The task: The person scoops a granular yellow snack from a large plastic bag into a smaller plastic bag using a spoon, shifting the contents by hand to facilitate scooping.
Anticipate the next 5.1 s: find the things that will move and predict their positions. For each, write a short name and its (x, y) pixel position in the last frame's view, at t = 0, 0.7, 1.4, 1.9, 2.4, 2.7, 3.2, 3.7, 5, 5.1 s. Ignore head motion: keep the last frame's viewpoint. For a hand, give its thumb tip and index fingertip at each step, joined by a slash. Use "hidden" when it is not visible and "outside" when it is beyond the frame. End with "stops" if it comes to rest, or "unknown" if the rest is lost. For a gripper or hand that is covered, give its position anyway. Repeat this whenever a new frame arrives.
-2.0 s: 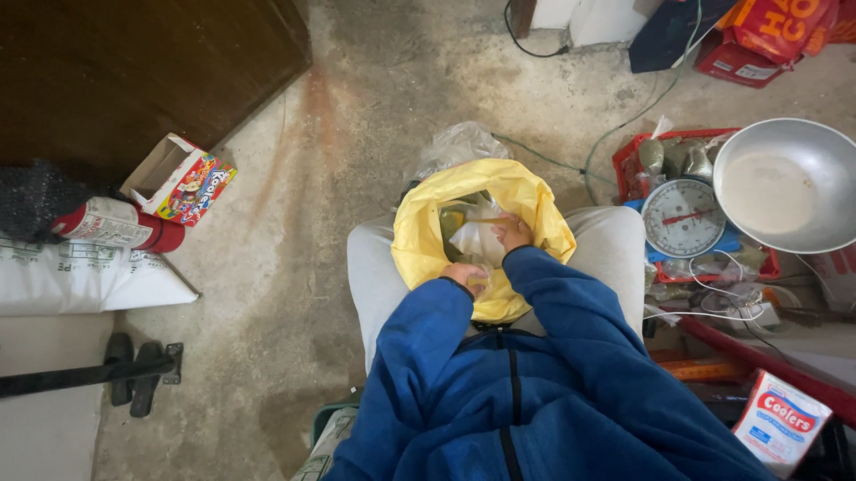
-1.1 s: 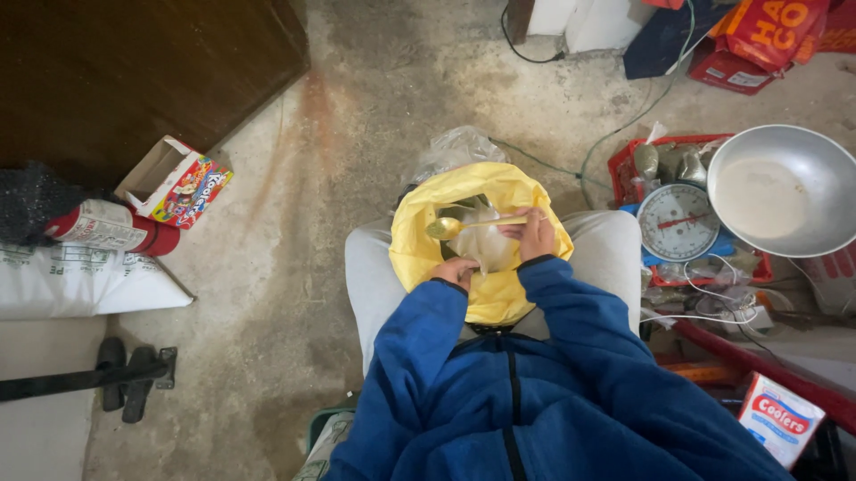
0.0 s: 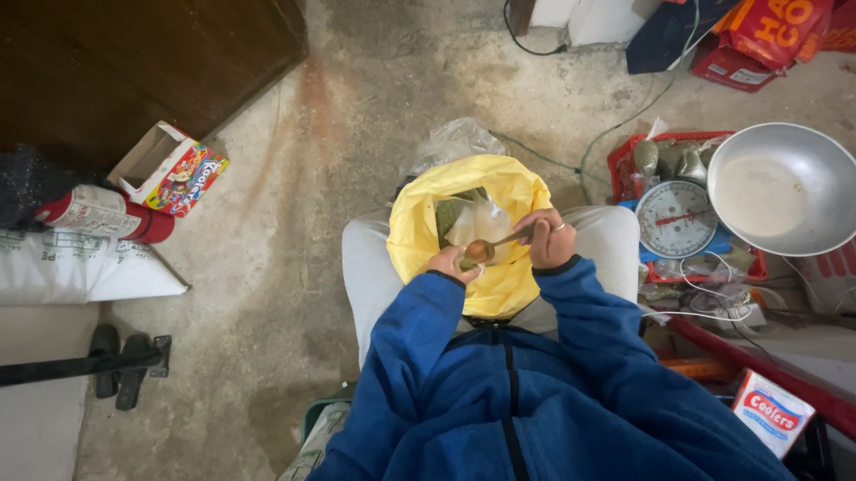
long-handled gold spoon: (508, 239) (472, 215) (474, 222) (479, 205) (477, 212) (476, 209) (484, 216) (507, 235) (468, 224) (470, 228)
left hand: (482, 273)/(467, 255) (483, 283)/(478, 266) (487, 282)/(482, 264) (487, 282)/(482, 263) (486, 281)/(481, 263) (486, 281)/(481, 263) (478, 267)/(471, 253) (484, 269)/(467, 252) (481, 277)/(480, 267) (481, 278)/(481, 267)
right hand: (543, 215)/(529, 225) (485, 214)/(482, 216) (497, 215)/(487, 215) (501, 210)/(492, 206) (508, 211)/(497, 211) (517, 211)/(500, 209) (547, 198)/(522, 203) (567, 199)/(537, 216) (484, 229)/(474, 222) (486, 225)/(478, 223)

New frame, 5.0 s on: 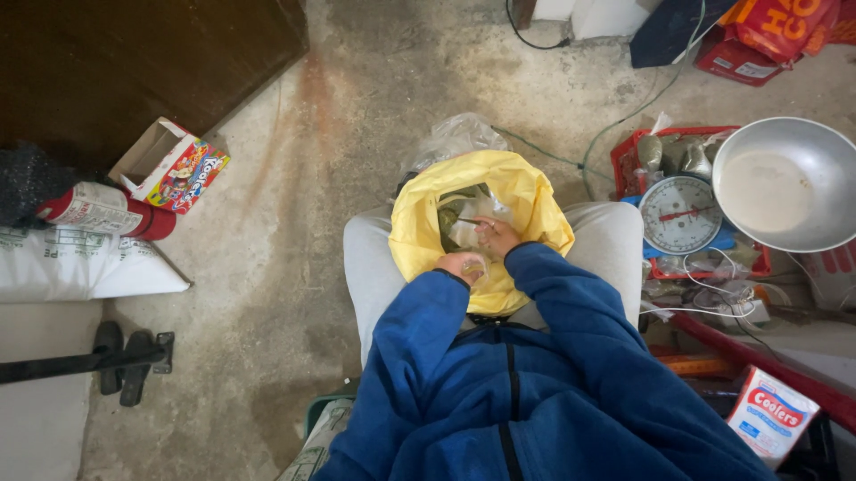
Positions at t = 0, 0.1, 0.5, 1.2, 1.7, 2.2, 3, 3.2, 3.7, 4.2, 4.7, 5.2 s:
long-handled gold spoon: (469, 220) (471, 224) (478, 219) (485, 205) (473, 220) (481, 210) (482, 218) (498, 214) (511, 231) (500, 245) (512, 194) (471, 233)
left hand: (482, 274)/(481, 264) (482, 274)/(482, 264) (483, 275)/(482, 264) (483, 275)/(481, 265) (483, 274)/(482, 264) (482, 273)/(481, 265) (470, 258)/(479, 253) (473, 262)/(479, 258) (489, 274)/(468, 260) stops
right hand: (486, 225)/(475, 219) (488, 222)/(479, 219) (512, 206)/(499, 212) (519, 205)/(505, 200) (489, 219)/(481, 216) (520, 210)/(510, 211) (543, 200)/(520, 199) (565, 196)/(539, 198) (579, 199)/(547, 205) (529, 236)/(516, 229) (557, 192)/(551, 191) (472, 231)/(469, 229)

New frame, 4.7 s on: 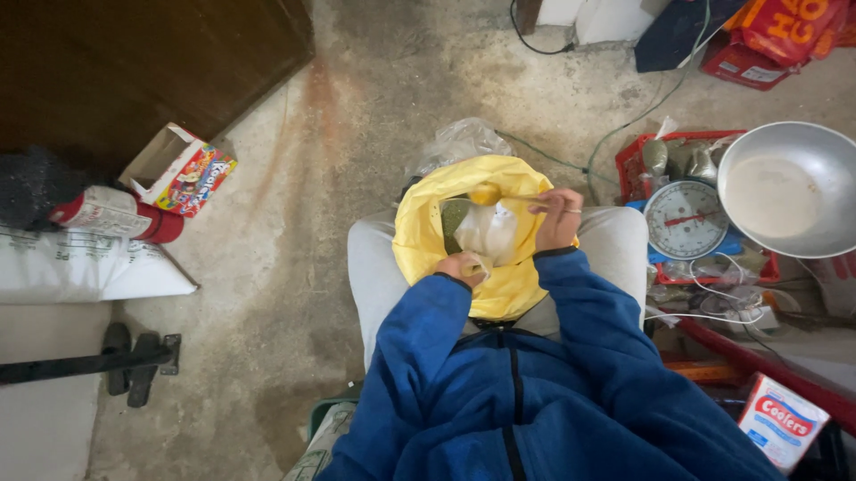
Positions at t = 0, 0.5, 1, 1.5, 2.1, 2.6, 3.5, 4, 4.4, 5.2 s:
long-handled gold spoon: (515, 198) (473, 237) (495, 201) (488, 218) (497, 209) (493, 218) (481, 215) (485, 217) (501, 233) (520, 260)
right hand: (559, 196)/(553, 196) (475, 234)/(471, 233) (510, 204)/(507, 206) (498, 231)/(491, 219) (507, 227)/(501, 203) (502, 229)/(500, 210) (504, 224)/(494, 217) (516, 228)/(501, 216) (550, 241)/(529, 231) (558, 265)/(554, 272)

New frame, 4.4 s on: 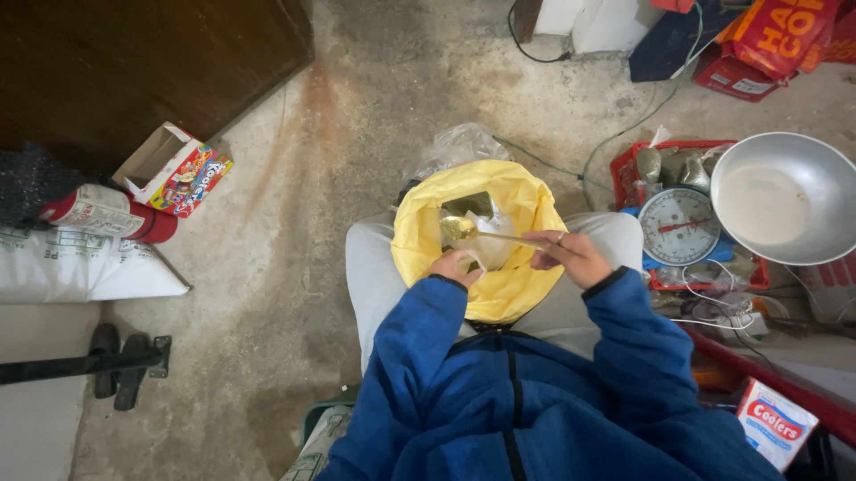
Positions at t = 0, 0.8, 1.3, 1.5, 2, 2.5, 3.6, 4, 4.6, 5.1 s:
long-handled gold spoon: (500, 237) (519, 263) (506, 261) (501, 255) (489, 212) (498, 212) (475, 224) (482, 216) (484, 217) (496, 211)
right hand: (548, 244)/(528, 234) (556, 268)/(552, 275) (528, 260)/(521, 256) (526, 242)/(518, 248) (503, 217)/(499, 217) (509, 217)/(501, 211) (506, 216)/(497, 217) (505, 219)/(496, 211) (521, 223)/(509, 219) (522, 219)/(508, 211)

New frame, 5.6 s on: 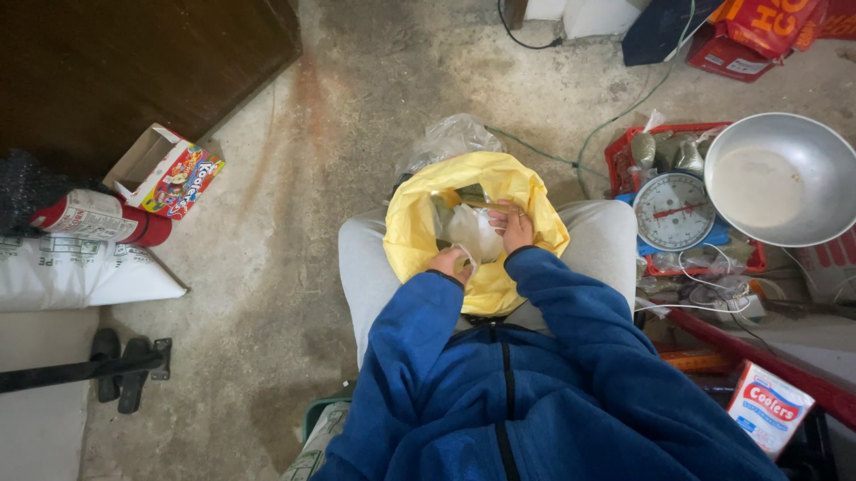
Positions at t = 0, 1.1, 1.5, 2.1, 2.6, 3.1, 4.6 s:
long-handled gold spoon: (487, 203) (491, 219) (489, 219) (489, 199) (489, 203) (476, 205) (469, 207)
left hand: (474, 269)/(469, 255) (472, 260)/(458, 255) (468, 254)/(458, 260) (461, 257)/(467, 251) (458, 260)/(471, 251) (465, 260)/(471, 253) (475, 264)/(472, 253)
right hand: (516, 207)/(501, 201) (560, 195)/(529, 197) (552, 193)/(516, 198) (532, 193)/(520, 200) (494, 209)/(487, 206) (504, 209)/(493, 202) (512, 207)/(499, 205)

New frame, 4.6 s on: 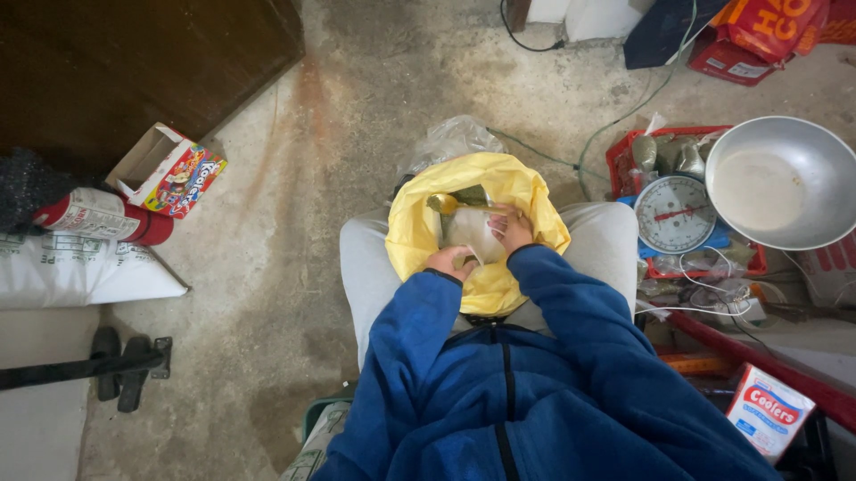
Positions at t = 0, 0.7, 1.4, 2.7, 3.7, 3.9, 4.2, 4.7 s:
long-handled gold spoon: (471, 207) (487, 213) (490, 222) (489, 201) (472, 209) (467, 206) (468, 206) (470, 214)
left hand: (476, 264)/(473, 253) (478, 266)/(465, 253) (481, 260)/(460, 245) (460, 257)/(473, 250) (465, 260)/(471, 253) (468, 263)/(470, 253) (479, 265)/(470, 252) (483, 263)/(468, 250)
right hand: (513, 207)/(501, 205) (546, 195)/(520, 198) (550, 193)/(516, 202) (497, 203)/(495, 198) (510, 203)/(496, 211) (515, 201)/(498, 210) (517, 197)/(502, 208) (527, 194)/(505, 203)

